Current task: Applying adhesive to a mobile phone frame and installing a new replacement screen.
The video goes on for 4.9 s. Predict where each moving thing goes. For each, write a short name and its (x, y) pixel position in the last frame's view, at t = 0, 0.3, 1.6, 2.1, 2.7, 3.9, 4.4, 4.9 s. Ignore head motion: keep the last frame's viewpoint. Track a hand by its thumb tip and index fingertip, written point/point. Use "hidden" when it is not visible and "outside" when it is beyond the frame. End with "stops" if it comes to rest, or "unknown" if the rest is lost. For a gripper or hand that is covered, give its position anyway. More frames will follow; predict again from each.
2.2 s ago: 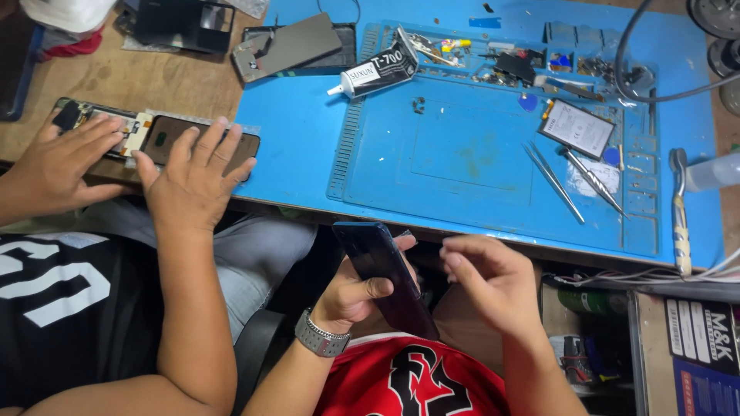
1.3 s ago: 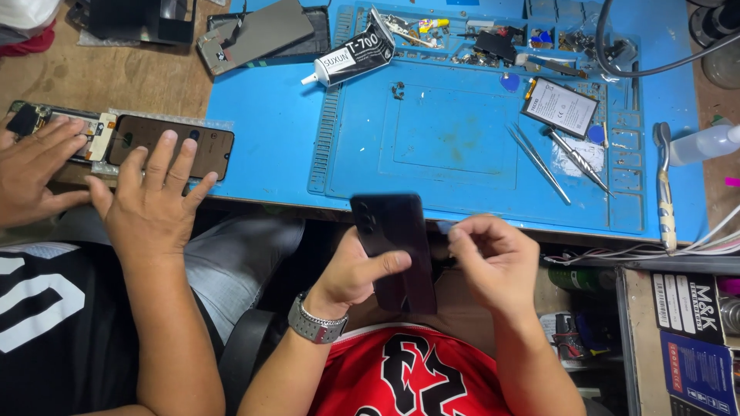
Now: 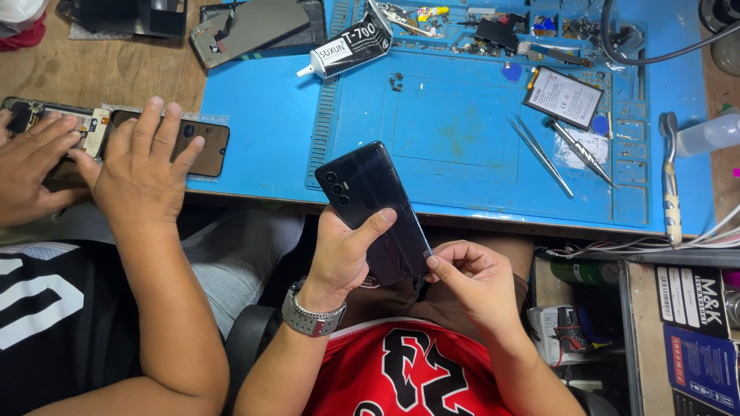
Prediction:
dark blue smartphone: (373, 214) (368, 217) (362, 260) (360, 231) (413, 206) (429, 184) stops
left hand: (399, 214)/(386, 184) (390, 223)/(380, 196) (375, 296)/(377, 266) (378, 230)/(372, 218) (329, 240)/(334, 239) (270, 207)/(262, 201) (270, 201)/(262, 198) (174, 164)/(203, 116)
right hand: (429, 261)/(434, 263) (431, 258)/(441, 236) (423, 300)/(437, 302) (421, 271)/(423, 271) (438, 260)/(427, 255) (446, 236)/(438, 234) stops

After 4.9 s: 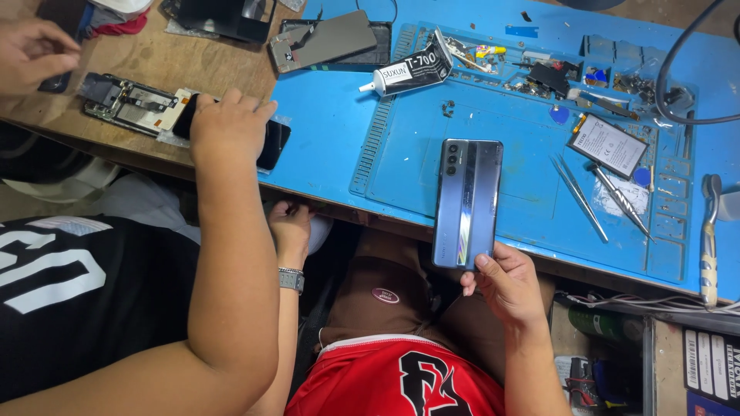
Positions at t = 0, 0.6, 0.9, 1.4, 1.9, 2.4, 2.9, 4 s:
dark blue smartphone: (468, 205) (468, 209) (470, 240) (470, 299) (462, 311) (465, 299) (461, 294) (454, 290)
small clear plastic pry piece: hidden hidden hidden hidden (508, 256) (512, 266) (504, 300) (490, 275)
left hand: (231, 150)/(265, 112) (245, 85)/(272, 59) (300, 64)/(325, 52) (309, 56)/(319, 53) outside (145, 14)/(146, 1) (452, 253)/(457, 242) (478, 277)/(466, 266)
right hand: (477, 255)/(469, 253) (479, 263)/(466, 252) (503, 281)/(495, 278) (475, 299)/(480, 296) (536, 277)/(526, 255) (514, 270)/(513, 273) (518, 296)/(515, 297) (491, 286)/(495, 289)

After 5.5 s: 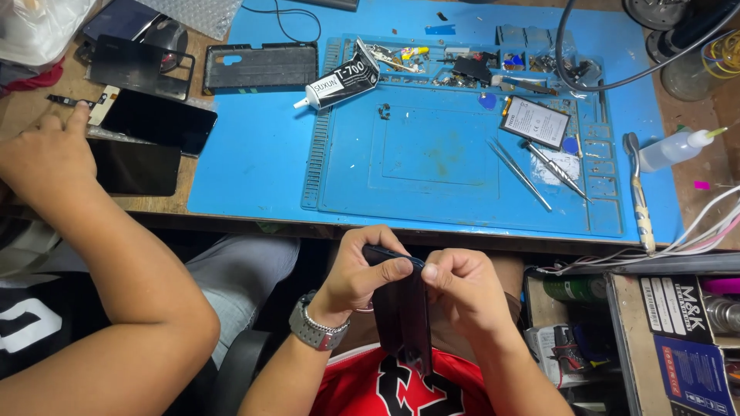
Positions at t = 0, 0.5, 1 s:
dark blue smartphone: (401, 306) (406, 252) (436, 168)
left hand: (415, 262)/(408, 260) (360, 186)/(361, 198) (375, 177)/(387, 169)
right hand: (422, 269)/(432, 292) (454, 264)/(443, 258) (486, 174)/(485, 157)

